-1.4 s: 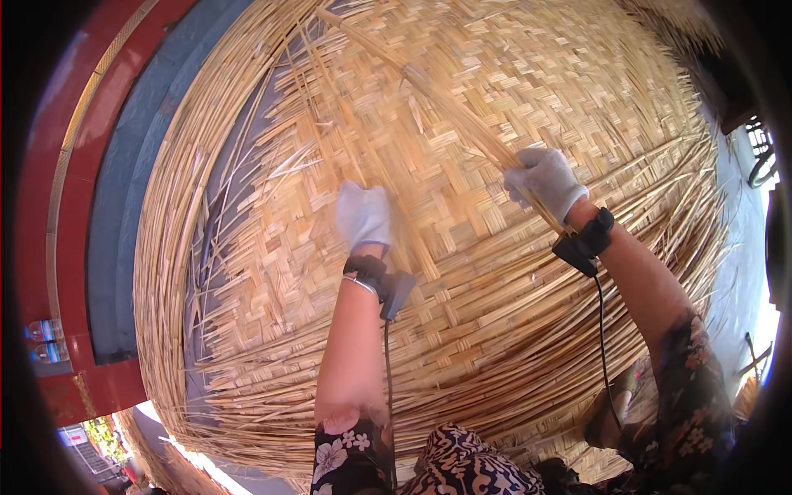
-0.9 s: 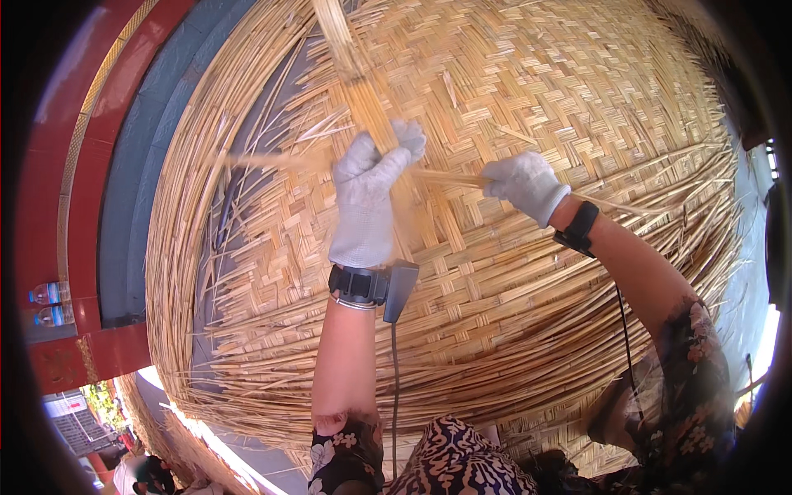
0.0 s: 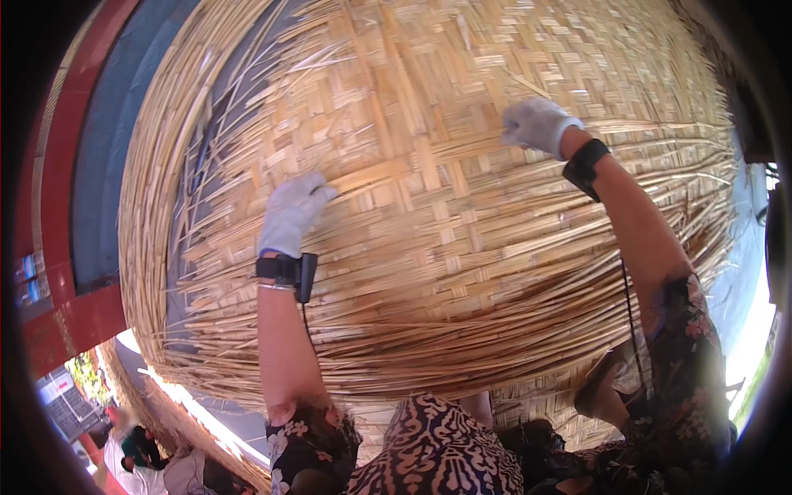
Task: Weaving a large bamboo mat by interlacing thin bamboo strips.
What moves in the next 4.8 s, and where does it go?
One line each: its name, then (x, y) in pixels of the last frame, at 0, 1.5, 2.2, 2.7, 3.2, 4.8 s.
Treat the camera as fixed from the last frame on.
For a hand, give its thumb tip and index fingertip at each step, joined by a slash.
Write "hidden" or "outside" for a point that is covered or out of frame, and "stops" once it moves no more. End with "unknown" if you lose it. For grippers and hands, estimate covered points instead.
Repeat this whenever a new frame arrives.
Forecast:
long flat bamboo strip: (415, 162) (472, 172) (480, 181) (494, 190) (494, 190) hidden
bundle of loose bamboo strips: (483, 332) (483, 332) (483, 332) (477, 306) (477, 295) (550, 272)
left hand: (334, 186)/(323, 189) (403, 210)/(429, 195) (393, 208)/(410, 191) (426, 390)/(446, 338) (411, 379)/(420, 331) (461, 293)/(459, 286)
right hand: (506, 142)/(515, 136) (500, 159)/(506, 149) (513, 173)/(508, 159) (498, 370)/(486, 349) (488, 334)/(471, 311) (707, 291)/(709, 276)

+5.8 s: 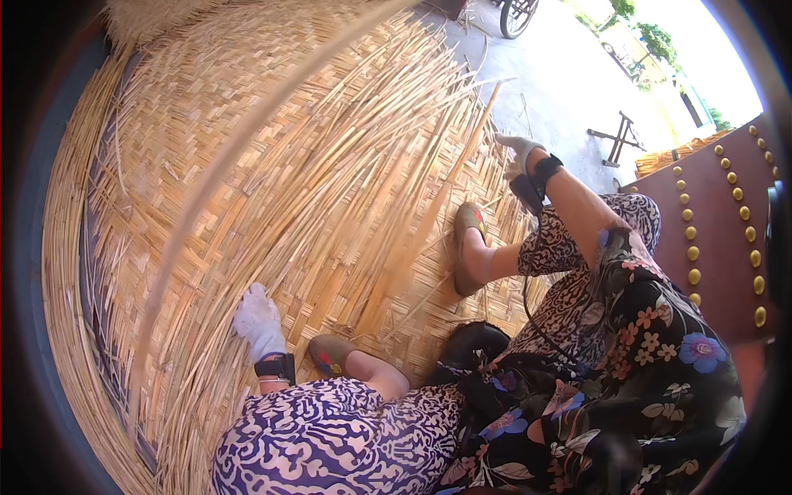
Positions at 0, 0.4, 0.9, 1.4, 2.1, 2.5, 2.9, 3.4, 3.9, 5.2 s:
long flat bamboo strip: hidden hidden hidden hidden hidden (238, 269) (252, 244) (251, 247) (264, 244) (270, 226)
left hand: (264, 310)/(253, 303) (288, 320)/(261, 302) (260, 292)/(254, 289) (231, 339)/(229, 330) unknown
right hand: (479, 136)/(485, 144) (510, 59)/(498, 65) (616, 34)/(608, 36) (447, 148)/(445, 147) (310, 186)/(310, 185) (316, 167)/(317, 160) (285, 172)/(287, 167) (305, 166)/(299, 165) (305, 204)/(306, 195) (433, 280)/(436, 279)

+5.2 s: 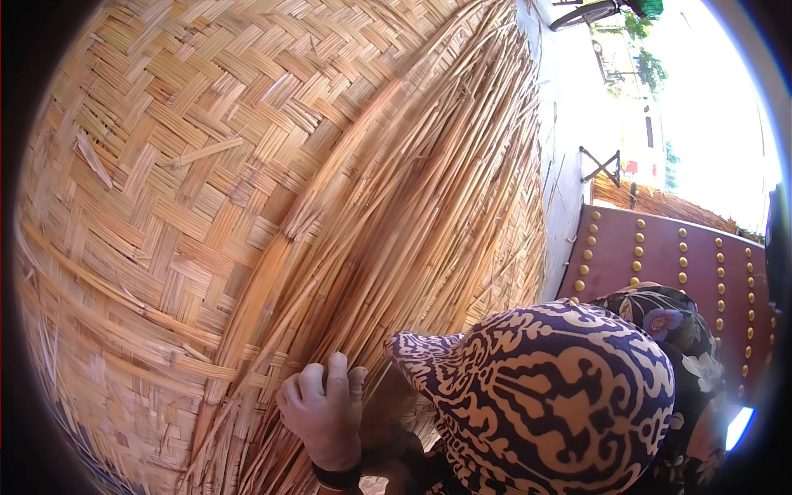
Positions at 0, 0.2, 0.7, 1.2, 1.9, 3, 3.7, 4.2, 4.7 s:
long flat bamboo strip: (328, 266) (328, 266) (328, 266) (328, 266) (208, 340) (188, 356) (187, 353) (109, 218) (102, 200)
left hand: (355, 370)/(338, 358) (351, 365)/(338, 354) (328, 367)/(319, 366) (468, 362)/(471, 351) (216, 445)/(195, 424) (218, 401)/(216, 422) (179, 477)/(168, 464) (164, 350)/(146, 352) (99, 419)/(107, 383)
right hand: (497, 333)/(494, 328) (496, 326)/(492, 321) (478, 314)/(474, 306) (506, 197)/(471, 201) (251, 328)/(217, 321) (231, 394)/(211, 373) (215, 315)/(216, 294) (151, 270)/(169, 258) (153, 293)/(165, 278)

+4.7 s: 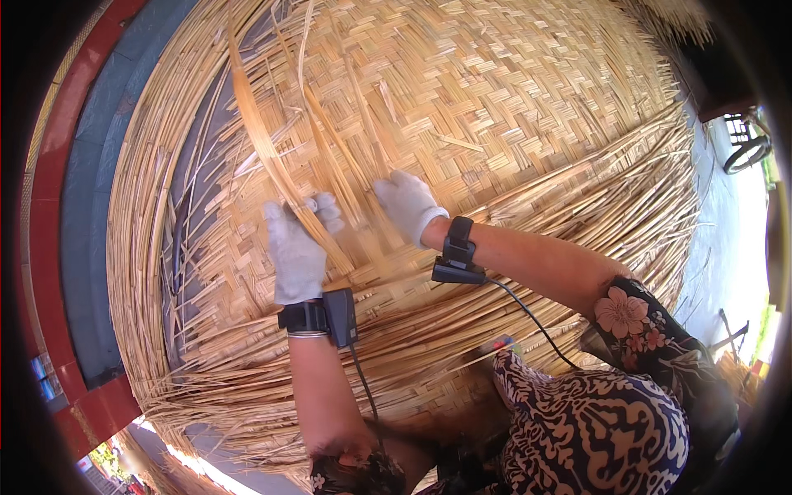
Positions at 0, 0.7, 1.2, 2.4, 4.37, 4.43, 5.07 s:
long flat bamboo strip: (369, 130) (346, 235) (333, 245) (369, 252) (381, 251) stops
short pale bamboo scrap: (260, 159) (260, 159) (260, 159) (260, 159) (260, 159) (260, 159) (253, 197)
left hand: (280, 199)/(309, 195) (298, 265)/(299, 261) (278, 276)/(272, 272) (332, 266)/(317, 268) (281, 183)/(236, 157) (277, 178)/(232, 153) (228, 234)/(228, 228)
right hand: (378, 193)/(390, 194) (382, 219)/(382, 212) (386, 228)/(385, 214) (422, 221)/(422, 222) (500, 299)/(479, 287) stops

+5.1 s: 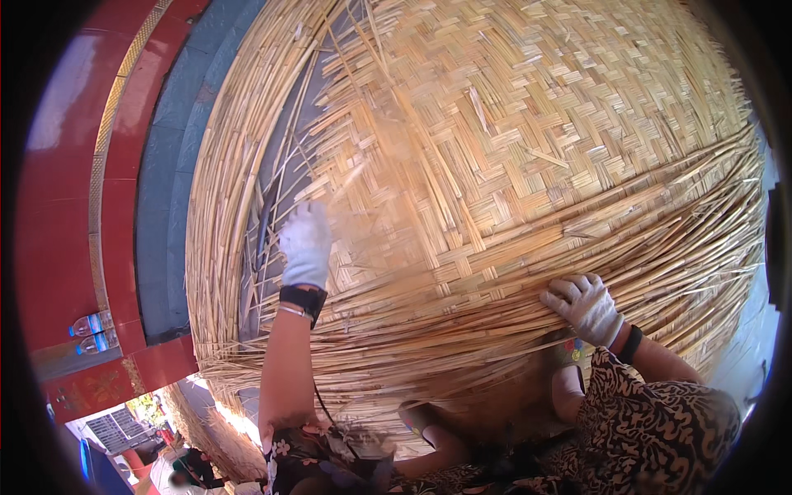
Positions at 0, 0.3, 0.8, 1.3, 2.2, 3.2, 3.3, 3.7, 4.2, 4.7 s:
short pale bamboo scrap: (340, 188) (221, 307) hidden hidden hidden hidden hidden hidden hidden hidden
long flat bamboo strip: hidden hidden hidden hidden (548, 302) (443, 175) (683, 145) (537, 204) (475, 232) (450, 239)
left hand: (313, 219)/(313, 214) (227, 312)/(226, 304) (411, 414)/(435, 397) (280, 414)/(275, 404) (504, 324)/(497, 308) (138, 359)/(157, 371) (115, 344)/(119, 344) (285, 281)/(304, 269) (374, 262)/(379, 247) (395, 247)/(397, 244)
right hand: (561, 310)/(544, 294) (560, 303)/(540, 285) (565, 312)/(548, 289) (584, 276)/(586, 269) (617, 274)/(602, 257) (616, 213)/(615, 202) (664, 158)/(659, 138) unknown

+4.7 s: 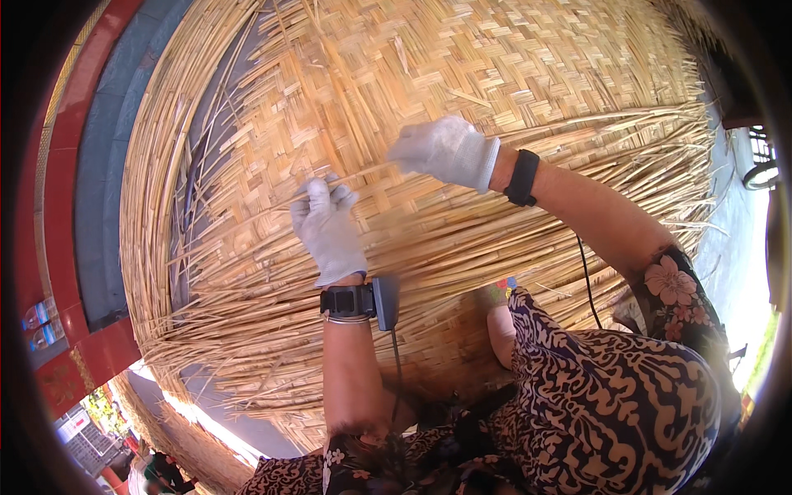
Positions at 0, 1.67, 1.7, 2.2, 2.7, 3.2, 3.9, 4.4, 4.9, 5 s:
long flat bamboo strip: (369, 171) (363, 193) (363, 192) (357, 194) (353, 201) (354, 198) (343, 208) (431, 99) (374, 70) (381, 70)
left hand: (313, 180)/(316, 180) (324, 200)/(323, 201) (324, 200)/(323, 202) (322, 203)/(316, 203) (320, 202)/(297, 201) (270, 237)/(265, 233) (234, 242)/(227, 243) (191, 240)/(206, 225) (365, 125)/(358, 122) (364, 117)/(364, 109)
right hand: (406, 168)/(402, 164) (389, 182)/(393, 175) (392, 185)/(395, 178) (385, 190)/(406, 184) (387, 192)/(409, 177) (430, 178)/(441, 169) (436, 186)/(444, 176) (478, 113)/(488, 108) (389, 129)/(393, 138) (389, 133)/(393, 138)

